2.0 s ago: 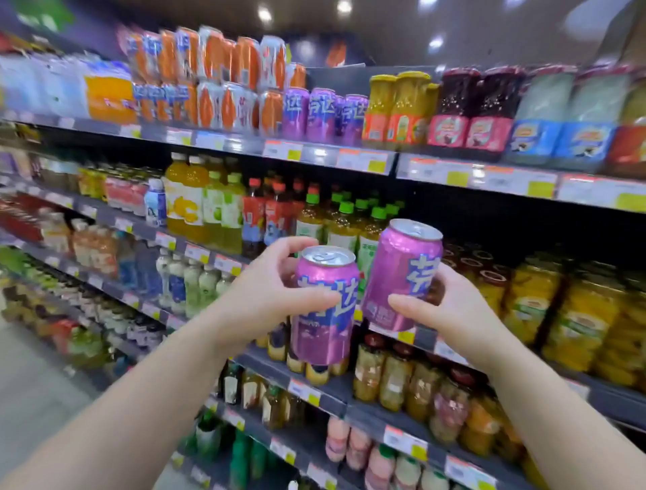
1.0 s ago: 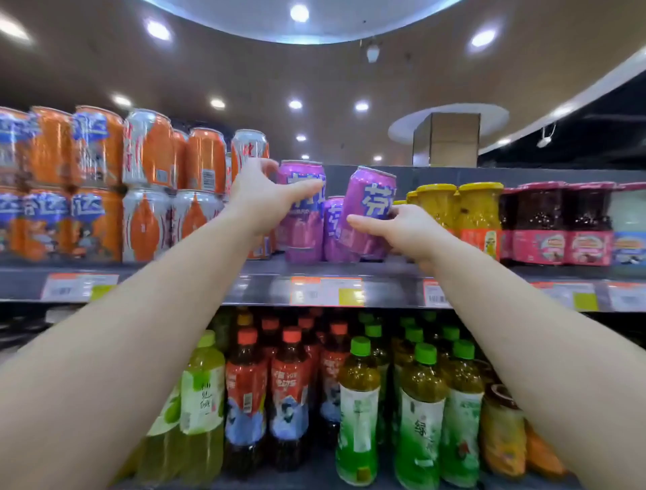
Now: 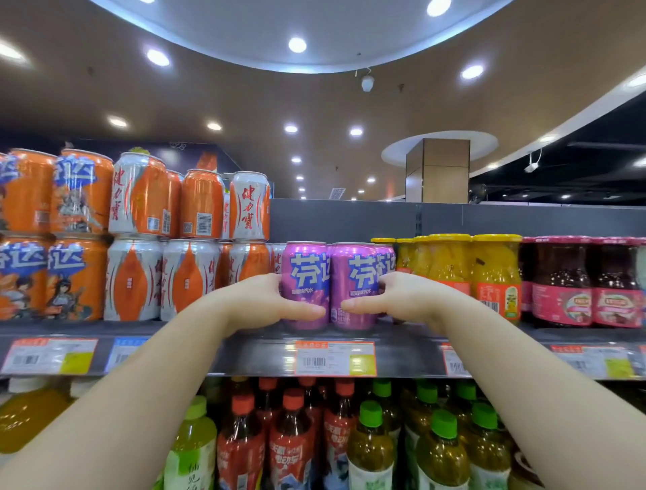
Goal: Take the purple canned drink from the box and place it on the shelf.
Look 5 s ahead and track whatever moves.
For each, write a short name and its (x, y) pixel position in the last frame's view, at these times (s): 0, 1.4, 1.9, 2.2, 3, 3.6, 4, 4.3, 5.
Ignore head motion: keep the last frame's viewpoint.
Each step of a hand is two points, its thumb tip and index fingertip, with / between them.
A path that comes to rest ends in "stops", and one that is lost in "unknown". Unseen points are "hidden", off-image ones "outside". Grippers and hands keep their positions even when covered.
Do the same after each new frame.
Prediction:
left hand: (326, 312)/(316, 301) (329, 302)/(316, 300) (327, 305)/(317, 303) (326, 301)/(316, 303) (327, 306)/(302, 258) (326, 316)/(307, 250) (324, 318)/(313, 262) (327, 318)/(311, 257) (333, 320)/(315, 265)
right hand: (338, 306)/(352, 299) (345, 305)/(355, 286) (340, 299)/(354, 285) (339, 299)/(354, 285) (394, 263)/(400, 243) (373, 280)/(389, 238) (378, 276)/(389, 239) (374, 270)/(376, 233) (376, 261)/(387, 240)

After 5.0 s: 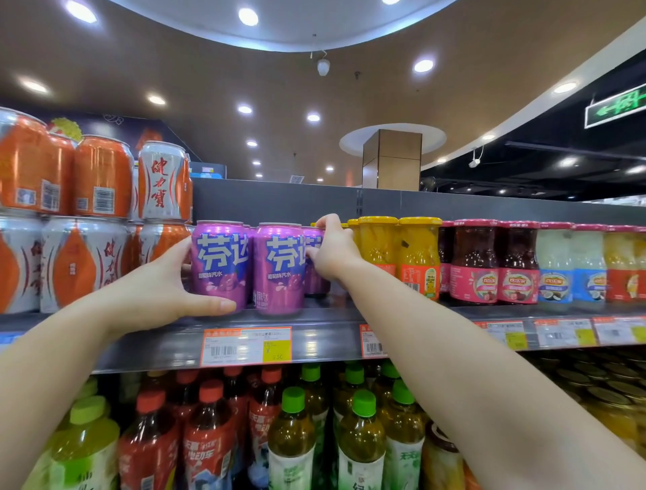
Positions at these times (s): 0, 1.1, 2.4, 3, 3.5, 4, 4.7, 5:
purple Fanta can: (314, 262) (320, 265) (326, 267) (325, 267) (331, 267) stops
left hand: (241, 305)/(229, 246) (237, 301)/(227, 254) (237, 295)/(222, 250) (234, 296)/(219, 251) (235, 295)/(220, 252) (236, 297)/(221, 252) (236, 297)/(218, 252) (240, 297)/(204, 229)
right hand: (307, 244)/(319, 223) (313, 244)/(327, 221) (322, 278)/(348, 213) (308, 280)/(353, 212) (320, 281)/(359, 226) (257, 314)/(272, 272) (244, 326)/(258, 278) (236, 328)/(256, 283)

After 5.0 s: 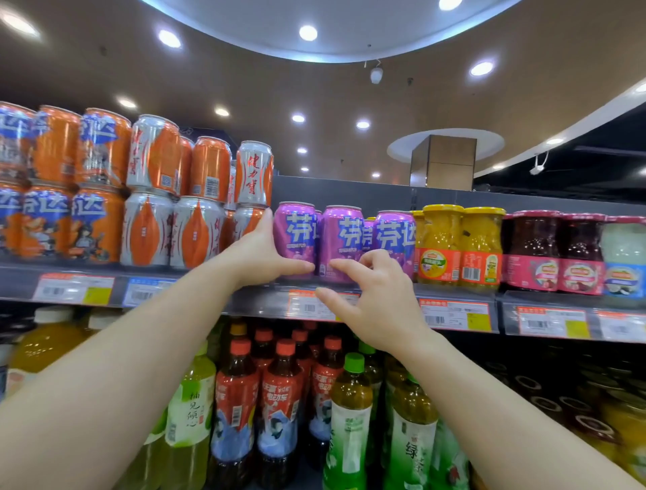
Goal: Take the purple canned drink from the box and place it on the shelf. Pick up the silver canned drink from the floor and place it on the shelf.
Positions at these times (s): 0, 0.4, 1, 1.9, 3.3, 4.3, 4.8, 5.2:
left hand: (318, 266)/(287, 212) (350, 308)/(337, 266) (354, 298)/(344, 250) (125, 465)/(124, 404) outside outside outside outside
right hand: (318, 287)/(331, 255) (381, 274)/(399, 275) (377, 284)/(386, 265) (185, 440)/(204, 407) outside outside outside outside

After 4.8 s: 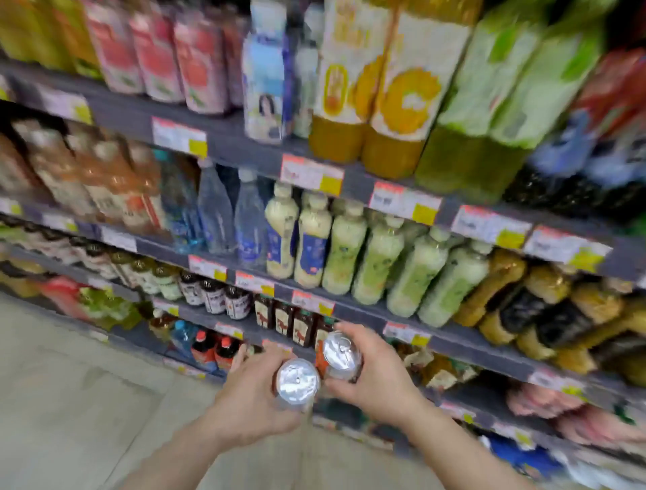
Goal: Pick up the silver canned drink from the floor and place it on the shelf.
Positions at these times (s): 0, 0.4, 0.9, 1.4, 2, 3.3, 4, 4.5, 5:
silver and orange can: (297, 385) (547, 137) hidden hidden outside outside hidden hidden hidden
silver and orange can: (338, 357) outside hidden hidden outside outside stops
left hand: (311, 418)/(303, 371) (554, 184)/(509, 22) unknown
right hand: (325, 382)/(330, 326) outside unknown

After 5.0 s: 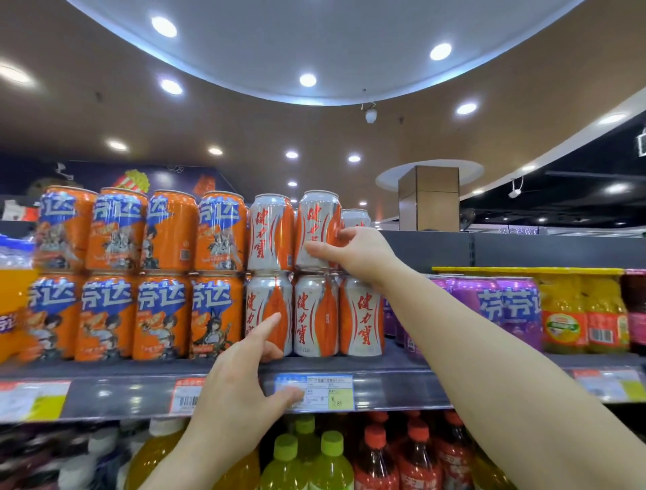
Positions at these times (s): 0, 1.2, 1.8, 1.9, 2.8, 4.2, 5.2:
purple Fanta can: (429, 313) (429, 313) (437, 317) (440, 316) (432, 317) (445, 318) (457, 324)
purple Fanta can: (474, 303) (474, 303) (482, 317) (482, 315) (470, 316) (479, 316) (479, 316)
purple Fanta can: (518, 313) (518, 313) (518, 313) (518, 313) (526, 316) (530, 319) (533, 317)
left hand: (304, 393)/(276, 309) (310, 388)/(298, 327) (499, 387)/(455, 332) (505, 387)/(455, 331) (494, 386)/(442, 329) (535, 389)/(459, 320) (542, 402)/(463, 323)
right hand: (305, 244)/(321, 241) (532, 361)/(534, 362) (495, 379)/(487, 336) (496, 378)/(486, 335) (477, 379)/(471, 332) (518, 346)/(544, 335) (500, 365)/(492, 330)

